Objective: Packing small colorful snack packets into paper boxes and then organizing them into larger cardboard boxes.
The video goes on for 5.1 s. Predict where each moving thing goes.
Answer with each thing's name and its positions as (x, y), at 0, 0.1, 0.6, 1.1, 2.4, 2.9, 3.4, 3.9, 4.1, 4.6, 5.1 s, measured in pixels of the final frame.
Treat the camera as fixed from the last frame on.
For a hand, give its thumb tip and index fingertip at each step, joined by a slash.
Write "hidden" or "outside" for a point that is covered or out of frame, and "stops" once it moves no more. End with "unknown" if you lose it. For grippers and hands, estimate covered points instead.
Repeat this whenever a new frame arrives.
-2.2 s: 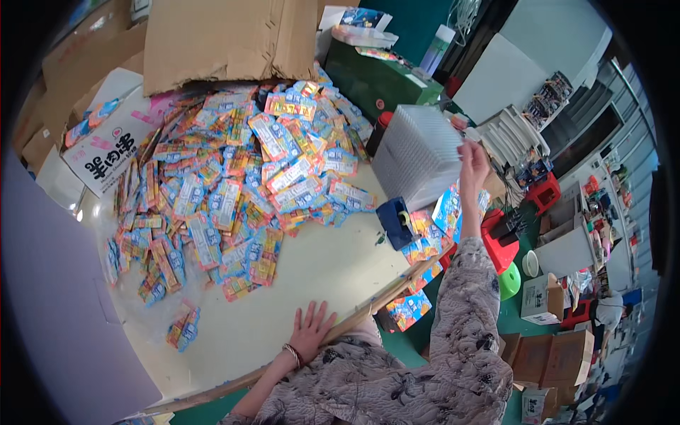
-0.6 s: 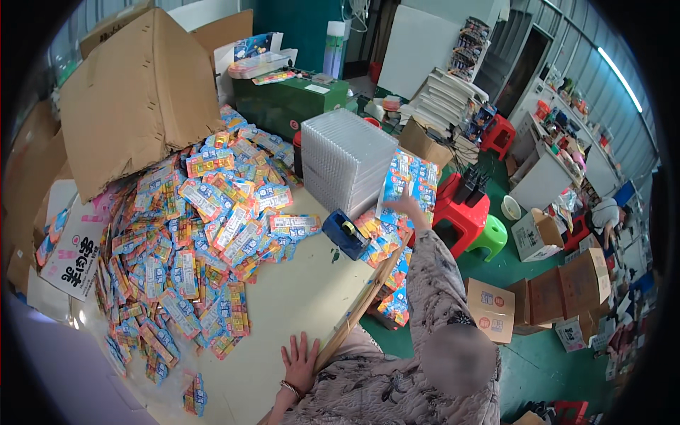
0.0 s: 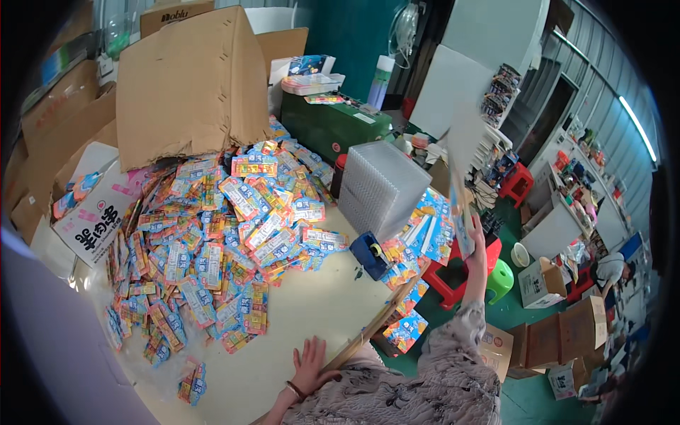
colorful paper display box with white interior: (460, 191) (498, 190) (244, 298) (297, 273) (335, 270) (349, 267) (338, 261) (333, 260) (323, 263) stops
large brown cardboard box with torn edges: (191, 90) (191, 90) (191, 90) (191, 90) (191, 90) (191, 90) (191, 90) (191, 90) (191, 90) (191, 90) (180, 109)
left hand: (331, 372)/(326, 343) (338, 360)/(321, 324) (299, 308)/(282, 288) (290, 312)/(264, 293) (327, 340)/(324, 318) (350, 337)/(350, 326) (292, 281)/(291, 254) (273, 301)/(267, 267) (241, 302)/(226, 274) (181, 294)/(165, 275) (182, 314)/(159, 295)
right hand: (470, 232)/(471, 215) (489, 261)/(489, 227) (332, 369)/(312, 329) (311, 309)/(303, 297) (319, 299)/(317, 295) (383, 297)/(383, 281) (367, 271)/(365, 258) (361, 256)/(366, 242) (304, 265)/(299, 247) (167, 172)/(183, 144) (202, 128)/(201, 130)

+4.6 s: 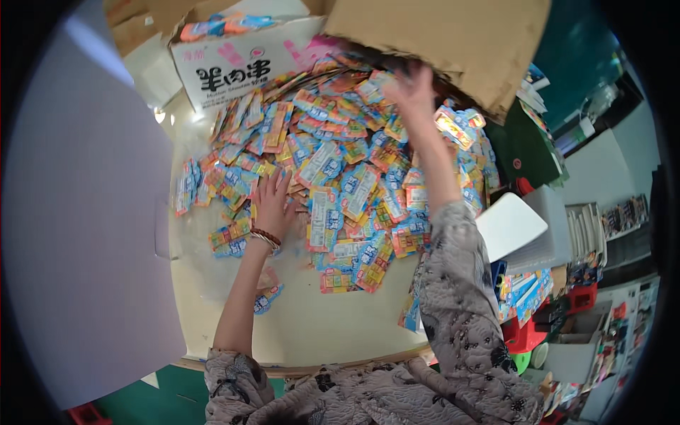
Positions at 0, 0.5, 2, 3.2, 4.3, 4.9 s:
large brown cardboard box with torn edges: (441, 45) (443, 27) (416, 75) (275, 101) (552, 25) hidden
left hand: (293, 201)/(289, 171) (280, 220)/(268, 189) (226, 141)/(243, 122) (185, 251)/(194, 232) (286, 135)/(329, 117) (380, 221)/(388, 215)
right hand: (384, 75)/(406, 57) (459, 66)/(455, 66) (471, 299)/(401, 225) (391, 253)/(364, 230) unknown

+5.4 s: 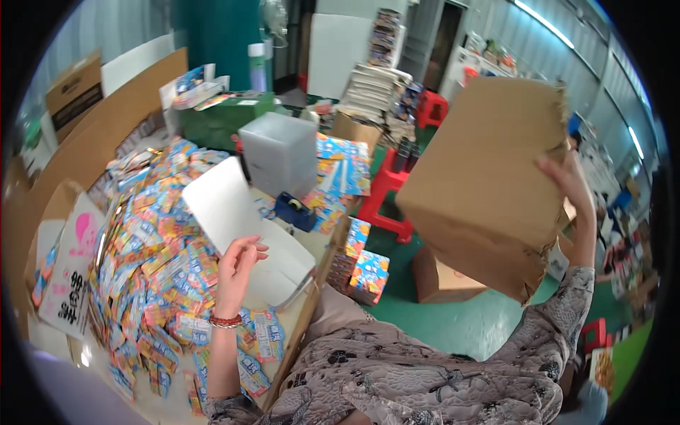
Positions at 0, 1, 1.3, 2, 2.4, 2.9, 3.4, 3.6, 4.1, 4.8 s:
large brown cardboard box with torn edges: (489, 186) (454, 299) (448, 293) (421, 268) (426, 264) (423, 258) (422, 278) (420, 271) (416, 281) (421, 277)
left hand: (252, 249)/(258, 239) (405, 364)/(404, 362) (399, 364)/(399, 361) (386, 362)/(392, 355) (391, 358)/(391, 353) (400, 337)/(396, 335) (406, 335)/(403, 333) (404, 337)/(400, 337) (393, 348)/(391, 346) (390, 330)/(396, 323)
right hand: (540, 164)/(540, 153) (454, 319)/(454, 318) (416, 302)/(410, 301) (370, 273)/(376, 260) (367, 273)/(365, 260) (423, 298)/(418, 291) (389, 202)/(379, 185) (277, 273)/(250, 254) (457, 307)/(466, 282) (482, 359)/(482, 351)

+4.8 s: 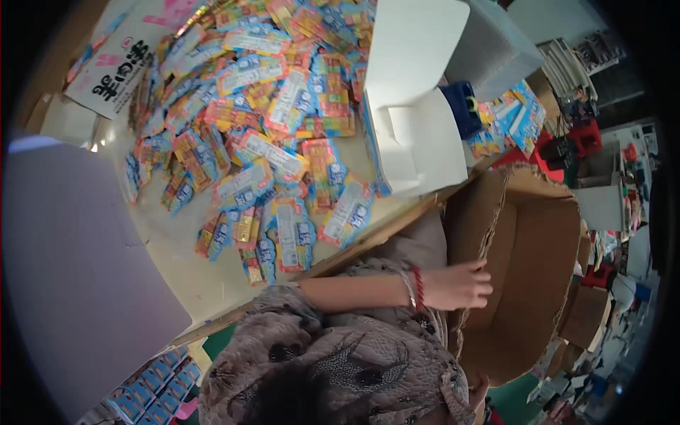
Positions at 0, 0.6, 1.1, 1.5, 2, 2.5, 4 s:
large brown cardboard box with torn edges: (515, 276) (518, 331) (522, 348) (516, 348) (495, 339) hidden hidden
left hand: (464, 302)/(474, 300) (313, 188)/(324, 169) (304, 203)/(314, 188) (322, 207)/(335, 188) (336, 220)/(347, 202) (304, 225)/(307, 203) (163, 134)/(134, 111)
right hand: (476, 382)/(481, 375) (482, 398)/(497, 394) (506, 379)/(525, 363) (507, 362)/(525, 353) (528, 360)/(533, 349) (569, 197)/(569, 185) (174, 109)/(149, 97)

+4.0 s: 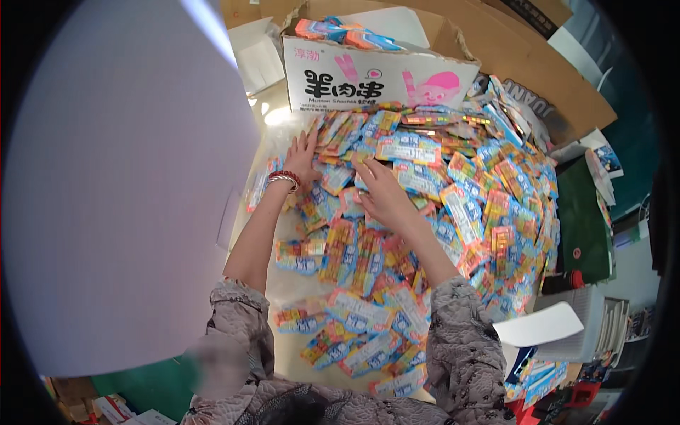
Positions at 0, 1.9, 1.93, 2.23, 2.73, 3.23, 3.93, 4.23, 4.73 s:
stack of colorful snack packets: hidden (342, 235) (341, 237) (338, 251) (345, 287) (346, 295) (358, 307) (376, 314) (350, 325)
left hand: (318, 175)/(314, 126) (352, 269)/(339, 228) (353, 271)/(338, 230) (348, 277)/(309, 230) (345, 313)/(311, 273) (337, 311)/(331, 294) (350, 327)/(337, 296) (330, 337)/(325, 313) (347, 359)/(337, 326)
right hand: (360, 194)/(353, 160) (353, 293)/(342, 279) (354, 296)/(344, 282) (370, 269)/(371, 257) (361, 284)/(361, 278) (378, 273)/(382, 270) (369, 297)/(378, 280) (410, 307)/(417, 293) (376, 328)/(384, 311)

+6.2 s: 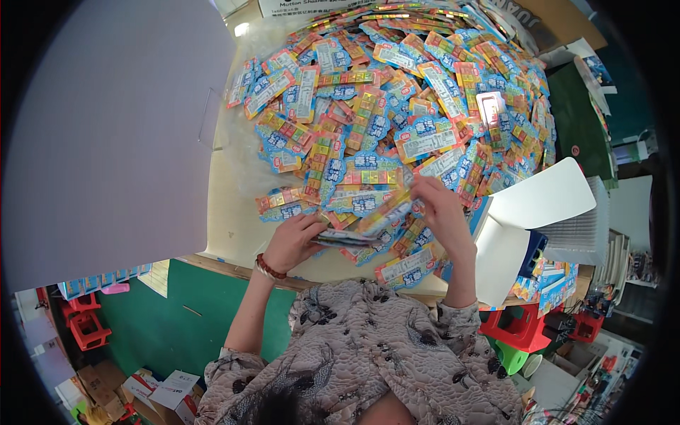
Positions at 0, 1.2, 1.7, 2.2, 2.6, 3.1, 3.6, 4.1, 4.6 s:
stack of colorful snack packets: (345, 236) (354, 269) (342, 274) (288, 266) (343, 278) (346, 250) (345, 258) (346, 266) (345, 264)
colorful snack packet: (363, 200) (363, 200) (363, 200) (363, 200) (363, 200) (362, 198) (346, 239) hidden hidden
colorful snack packet: (427, 138) (427, 138) (427, 138) (427, 138) (427, 138) (427, 138) (427, 138) (421, 143) (359, 192)
left hand: (319, 249)/(326, 229) (326, 274)/(337, 251) (324, 272)/(320, 235) (276, 285)/(266, 260) (316, 294)/(321, 265) (326, 267)/(332, 225) (330, 276)/(316, 238) (332, 284)/(323, 244) (330, 285)/(324, 236)
right hand: (426, 203)/(416, 193) (338, 155)/(346, 152) (337, 259)/(332, 254) (378, 265)/(352, 243) (364, 247)/(359, 236) (389, 203)/(374, 185) (367, 242)/(365, 242) (378, 185)/(380, 154) (365, 224)/(359, 210)

